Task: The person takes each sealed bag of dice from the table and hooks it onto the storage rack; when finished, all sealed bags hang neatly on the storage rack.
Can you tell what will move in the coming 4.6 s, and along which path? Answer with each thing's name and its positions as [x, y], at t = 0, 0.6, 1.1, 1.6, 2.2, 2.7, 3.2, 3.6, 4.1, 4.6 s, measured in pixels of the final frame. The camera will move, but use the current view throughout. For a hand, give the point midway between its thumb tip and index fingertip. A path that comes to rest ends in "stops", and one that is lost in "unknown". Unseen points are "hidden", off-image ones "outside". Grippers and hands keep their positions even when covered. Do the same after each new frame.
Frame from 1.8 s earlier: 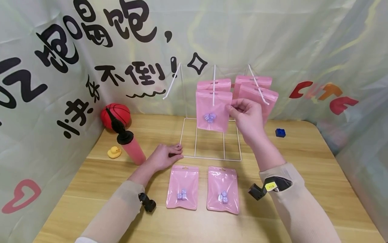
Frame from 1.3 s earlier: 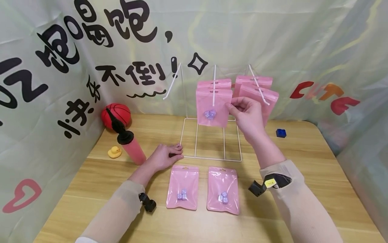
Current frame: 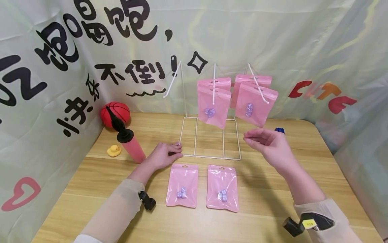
left hand: [185, 153] [186, 153] [186, 153] [186, 153] [186, 153] [183, 153] [174, 168] [174, 184] [176, 180] [177, 170]
right hand: [249, 139] [253, 156] [252, 162] [243, 153] [239, 154] stops

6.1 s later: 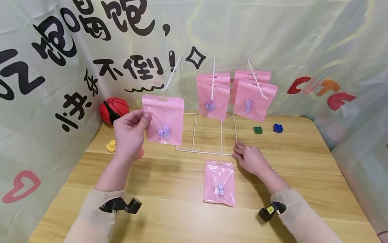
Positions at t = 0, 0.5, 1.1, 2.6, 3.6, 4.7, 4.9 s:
pink sealed bag of dice: [164, 121] [163, 113] [167, 108] [177, 84] stops
left hand: [153, 112] [153, 105] [159, 99] [160, 89] [198, 163] [212, 181] [211, 180]

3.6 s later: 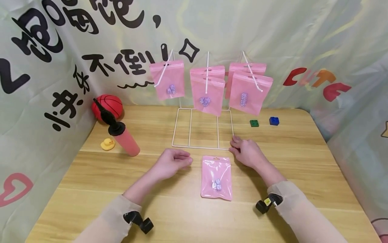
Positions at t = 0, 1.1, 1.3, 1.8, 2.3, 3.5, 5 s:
pink sealed bag of dice: [216, 178] [217, 178] [216, 177] [215, 169] [210, 154] [171, 119] [164, 98]
left hand: [195, 159] [209, 176] [208, 175] [206, 166] [200, 155] [158, 121] [154, 96]

